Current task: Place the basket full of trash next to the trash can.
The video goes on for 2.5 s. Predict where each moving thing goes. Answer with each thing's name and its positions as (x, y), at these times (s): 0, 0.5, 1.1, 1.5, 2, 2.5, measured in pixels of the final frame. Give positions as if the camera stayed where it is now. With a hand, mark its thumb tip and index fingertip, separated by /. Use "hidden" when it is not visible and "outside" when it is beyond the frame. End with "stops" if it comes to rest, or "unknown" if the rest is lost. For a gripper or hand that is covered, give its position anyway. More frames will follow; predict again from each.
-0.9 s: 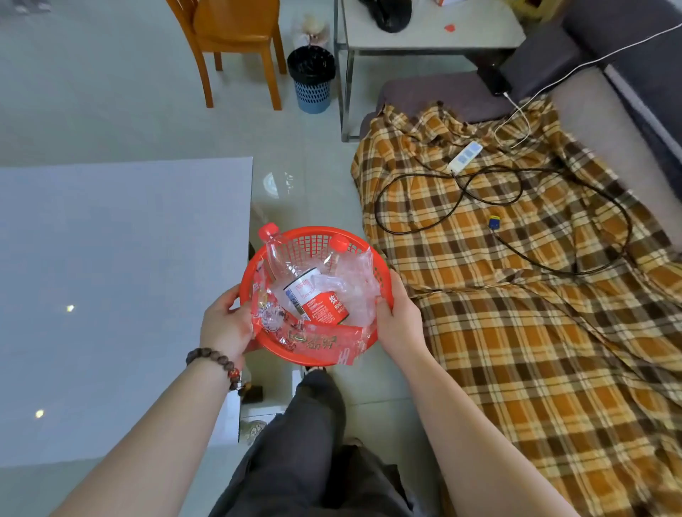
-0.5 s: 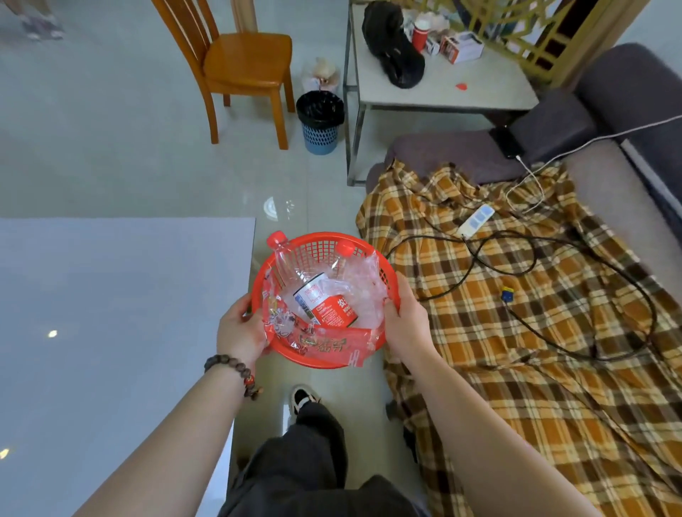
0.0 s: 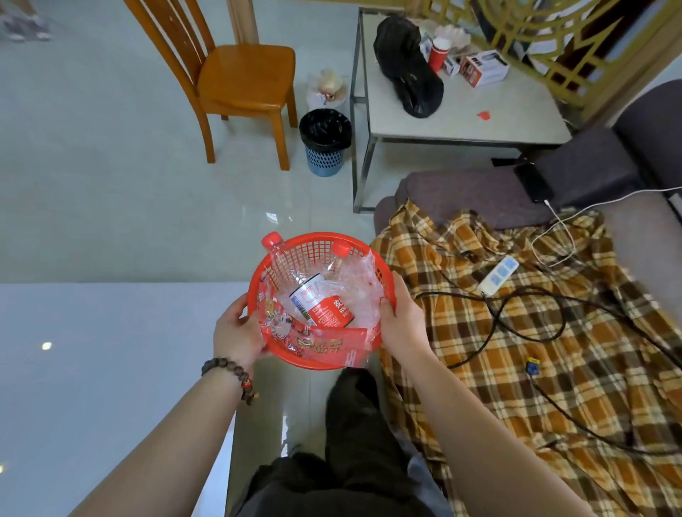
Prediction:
red plastic basket of trash: (321, 301) (344, 173) (329, 133) (326, 155) (328, 178) (328, 180)
left hand: (269, 298)/(261, 291) (307, 176)/(303, 166) (299, 128)/(297, 129) (301, 152)/(299, 156) (308, 178)/(307, 181) (303, 172)/(297, 176)
right hand: (384, 288)/(386, 267) (390, 166)/(390, 153) (363, 130)/(367, 124) (347, 152)/(353, 148) (346, 179)/(352, 170) (346, 177)/(349, 173)

